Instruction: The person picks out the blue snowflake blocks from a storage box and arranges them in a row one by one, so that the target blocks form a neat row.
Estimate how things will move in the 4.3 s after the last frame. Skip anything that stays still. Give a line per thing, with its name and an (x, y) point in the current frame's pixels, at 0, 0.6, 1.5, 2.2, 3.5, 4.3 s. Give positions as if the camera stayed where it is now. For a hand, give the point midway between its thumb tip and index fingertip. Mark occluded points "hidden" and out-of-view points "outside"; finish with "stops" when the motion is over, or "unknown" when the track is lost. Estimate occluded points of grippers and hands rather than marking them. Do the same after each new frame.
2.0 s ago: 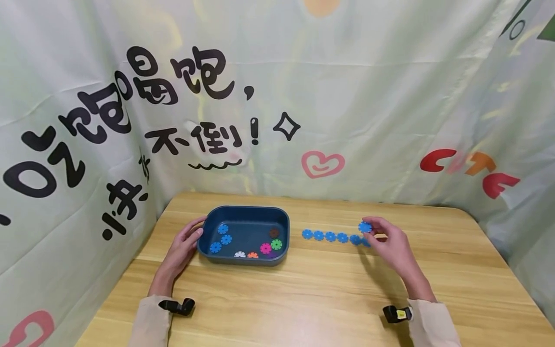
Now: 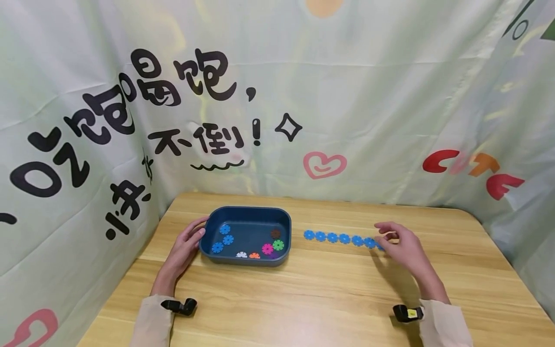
blue snowflake block: (228, 240) (228, 240) (228, 240) (228, 240) (229, 239) (235, 231)
right hand: (380, 232) (350, 228) (274, 225) (242, 226) (234, 241) (240, 231)

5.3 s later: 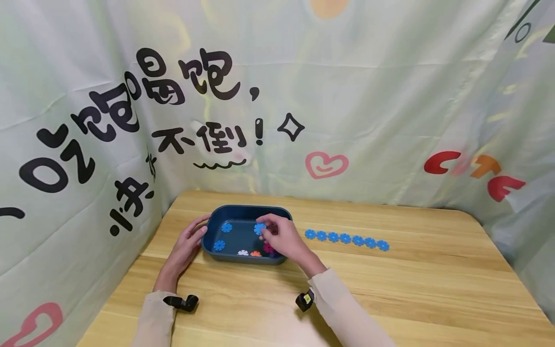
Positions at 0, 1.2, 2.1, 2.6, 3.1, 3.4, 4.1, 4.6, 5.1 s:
blue snowflake block: (260, 228) (307, 232) (351, 235) (374, 232) (391, 235) (396, 239) (398, 246) stops
right hand: (262, 228) (310, 234) (357, 236) (380, 232) (396, 235) (401, 239) (404, 248) (404, 249) (397, 240)

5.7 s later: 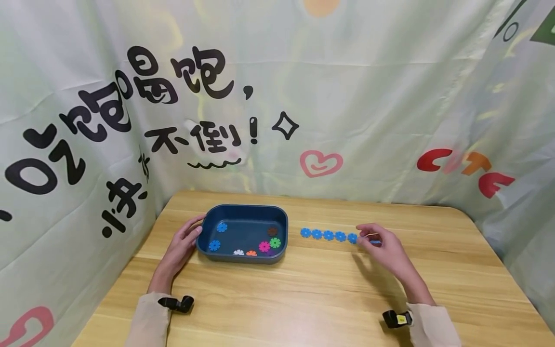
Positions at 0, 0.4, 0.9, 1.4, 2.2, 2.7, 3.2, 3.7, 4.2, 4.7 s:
blue snowflake block: (214, 246) (214, 246) (214, 246) (214, 246) (214, 246) (214, 246) (214, 246) (220, 240) (230, 230) (240, 230)
right hand: (363, 234) (331, 239) (289, 230) (255, 229) (224, 238) (219, 244) (218, 246) (226, 239) (232, 229) (242, 231)

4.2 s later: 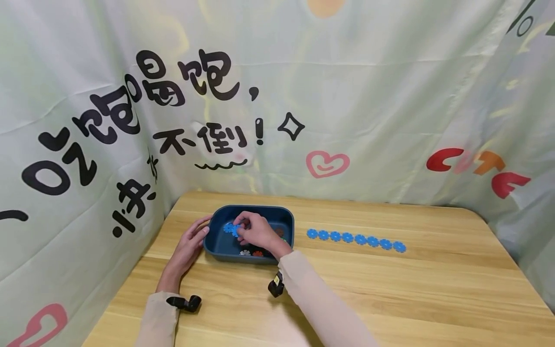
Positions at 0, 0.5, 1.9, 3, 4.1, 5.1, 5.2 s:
blue snowflake block: (237, 230) (246, 231) (290, 236) (349, 234) (398, 232) (413, 249) (413, 249)
right hand: (239, 230) (248, 231) (293, 238) (354, 235) (404, 233) (420, 251) (421, 252)

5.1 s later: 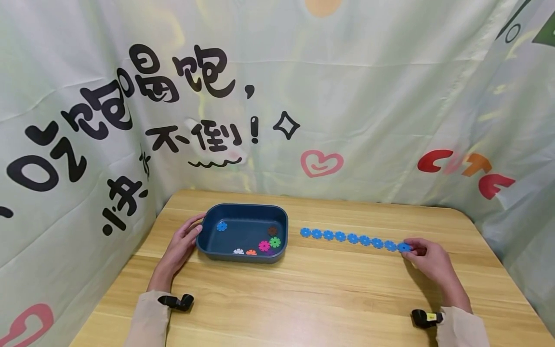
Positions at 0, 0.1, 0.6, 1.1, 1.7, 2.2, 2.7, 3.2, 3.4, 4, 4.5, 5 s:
right hand: (411, 250) (411, 251) (411, 249) (397, 235) (367, 234) (338, 239) (299, 240) (266, 234) (255, 228) (232, 221) (227, 223) (224, 229)

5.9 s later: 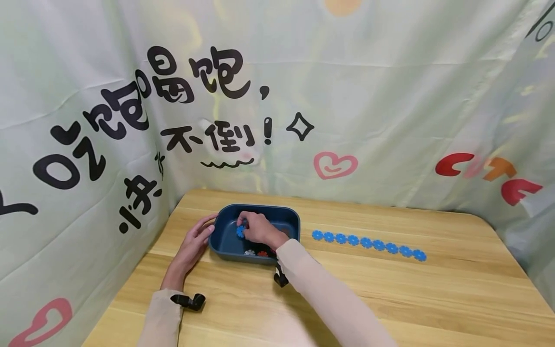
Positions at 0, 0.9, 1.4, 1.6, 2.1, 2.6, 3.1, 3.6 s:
blue snowflake block: (240, 231) (258, 227) (277, 228) (283, 229) (303, 232) (325, 235) (344, 235) (367, 228)
right hand: (244, 230) (261, 227) (279, 231) (285, 231) (306, 234) (328, 237) (348, 236) (371, 230)

